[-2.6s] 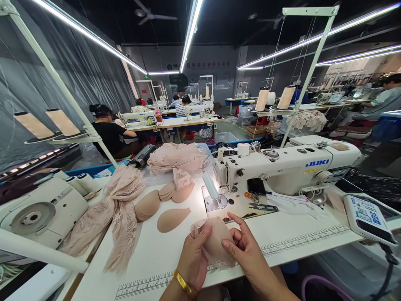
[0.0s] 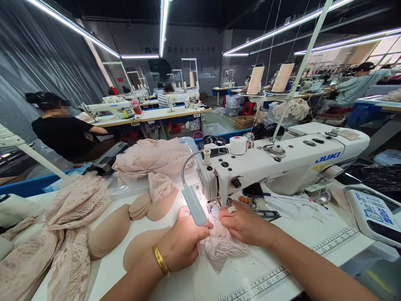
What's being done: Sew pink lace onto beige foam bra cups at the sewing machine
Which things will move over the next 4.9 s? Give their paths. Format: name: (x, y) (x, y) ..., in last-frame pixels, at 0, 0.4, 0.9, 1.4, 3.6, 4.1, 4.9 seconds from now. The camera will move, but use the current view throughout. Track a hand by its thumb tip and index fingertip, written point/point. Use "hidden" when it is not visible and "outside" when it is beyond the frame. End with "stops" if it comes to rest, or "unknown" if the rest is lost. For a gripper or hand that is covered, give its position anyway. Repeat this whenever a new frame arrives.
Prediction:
beige foam bra cup with pink lace: (217, 238) (215, 234) (214, 228) (209, 227) (204, 222) (205, 223) (210, 224)
left hand: (201, 242)/(212, 246) (200, 233)/(211, 233) (201, 225)/(208, 228) (204, 232)/(203, 223) unknown
right hand: (230, 222)/(233, 231) (230, 214)/(232, 224) (229, 209)/(229, 215) (219, 229)/(213, 226) (222, 217)/(223, 218) (223, 213)/(228, 217) (224, 217)/(225, 220)

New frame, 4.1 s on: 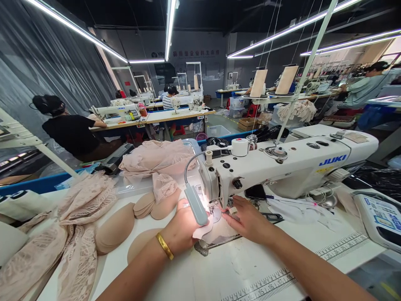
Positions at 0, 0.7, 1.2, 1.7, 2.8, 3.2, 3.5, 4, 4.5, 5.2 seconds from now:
beige foam bra cup with pink lace: (207, 222) (211, 224) (204, 221) (202, 216) (184, 209) stops
pink lace piece: (78, 263) (78, 263) (78, 263) (78, 263) outside outside outside outside (183, 300) outside
beige foam bra cup: (115, 227) (115, 227) (115, 227) (115, 227) (115, 227) (115, 227) (115, 227) (115, 227) (121, 223) (180, 251)
left hand: (200, 229)/(206, 228) (199, 229)/(208, 226) (210, 242)/(209, 247) (206, 220)/(209, 222) (60, 295)/outside (176, 275)/(177, 236) (193, 287)/(185, 273) (165, 262)/(160, 260) (118, 229)/(120, 234) (188, 279)/(185, 237)
right hand: (225, 214)/(230, 219) (226, 218)/(227, 221) (225, 234)/(227, 241) (223, 222)/(218, 224) unknown

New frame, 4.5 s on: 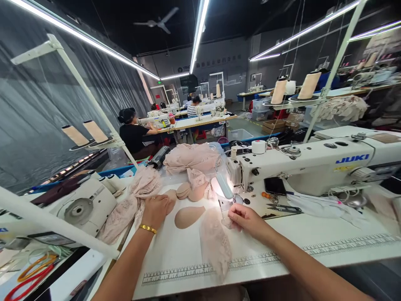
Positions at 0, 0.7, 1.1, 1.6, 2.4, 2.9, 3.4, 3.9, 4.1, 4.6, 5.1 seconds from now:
pink lace piece: (216, 240) (219, 251) (228, 251) (206, 211) (205, 207) (204, 206) (213, 191) (212, 188) (212, 186) (203, 212) (204, 230)
beige foam bra cup: (168, 199) (211, 218) (219, 231) (218, 217) (229, 213) (231, 213) (234, 211) (232, 207) (232, 205) (217, 217) (225, 228)
left hand: (169, 200)/(170, 204) (219, 227)/(215, 208) (219, 224)/(208, 220) (216, 225)/(220, 224) (227, 213)/(229, 218) (229, 213)/(234, 214) (229, 207)/(234, 207) (228, 204)/(233, 203) (228, 202)/(231, 200) (225, 244)/(230, 233) (201, 220)/(205, 214)
right hand: (227, 212)/(232, 220) (226, 224)/(230, 225) (239, 216)/(238, 219) (235, 215)/(233, 221) (245, 213)/(239, 218) (246, 212)/(238, 215) (246, 208)/(241, 211) (246, 206)/(240, 208) (246, 205)/(242, 208) (223, 214)/(222, 202) (241, 243)/(239, 226)

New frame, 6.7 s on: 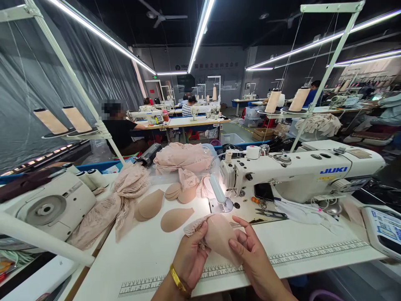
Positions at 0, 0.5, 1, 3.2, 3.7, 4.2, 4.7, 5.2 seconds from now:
pink lace piece: (197, 227) (201, 228) (218, 263) (226, 223) (229, 217) (228, 210) (224, 209) (224, 207)
beige foam bra cup: (219, 234) (221, 234) (231, 244) (224, 213) (225, 211) (225, 208) (224, 210) (228, 217)
left hand: (209, 220)/(210, 216) (211, 217)/(214, 215) (219, 272)/(227, 269) unknown
right hand: (233, 237)/(233, 218) (232, 237)/(234, 218) (236, 228)/(229, 233) (239, 224)/(237, 228) (242, 213)/(236, 215) (240, 204)/(239, 209) (233, 217)/(226, 206) (241, 209)/(229, 208)

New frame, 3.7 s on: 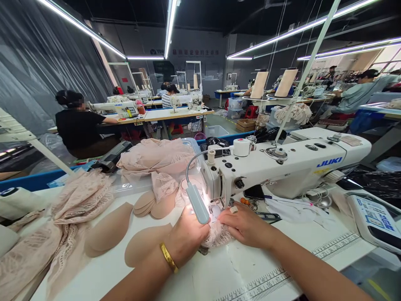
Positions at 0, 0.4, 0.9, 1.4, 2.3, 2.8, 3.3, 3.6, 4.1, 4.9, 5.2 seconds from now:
pink lace piece: (216, 232) (215, 223) (210, 225) (210, 219) (211, 218) (211, 218) (212, 218) (211, 218) (210, 215) (204, 218) (205, 217)
left hand: (202, 223)/(202, 237) (206, 216)/(207, 214) (206, 239)/(216, 226) (201, 243)/(207, 232) (197, 226)/(204, 229) (200, 224)/(206, 227) (197, 227)/(203, 233) (197, 227)/(206, 231) (204, 232)/(208, 239) unknown
right hand: (232, 223)/(225, 228) (229, 212)/(227, 217) (221, 234)/(212, 221) (230, 218)/(216, 218) (229, 216)/(214, 207) (229, 212)/(223, 215) (228, 211)/(221, 213) (229, 215)/(225, 221) (230, 226)/(223, 233) (228, 222)/(225, 227) (227, 220)/(223, 226)

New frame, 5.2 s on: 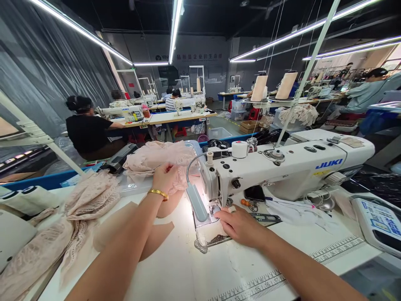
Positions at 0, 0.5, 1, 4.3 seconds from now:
beige foam bra cup with pink lace: (177, 181) (168, 193) stops
pink lace piece: (206, 217) (195, 216) (179, 215) outside
beige foam bra cup: (210, 222) (209, 226) (206, 224) outside
metal thread snips: (266, 218) (266, 218) (266, 218) (255, 253)
left hand: (177, 165)/(177, 169) (193, 234)/(194, 243) (200, 228)/(203, 237) outside/(174, 292)
right hand: (227, 221)/(223, 226) (227, 221)/(226, 227) (225, 220)/(221, 223) (255, 246)/(250, 247)

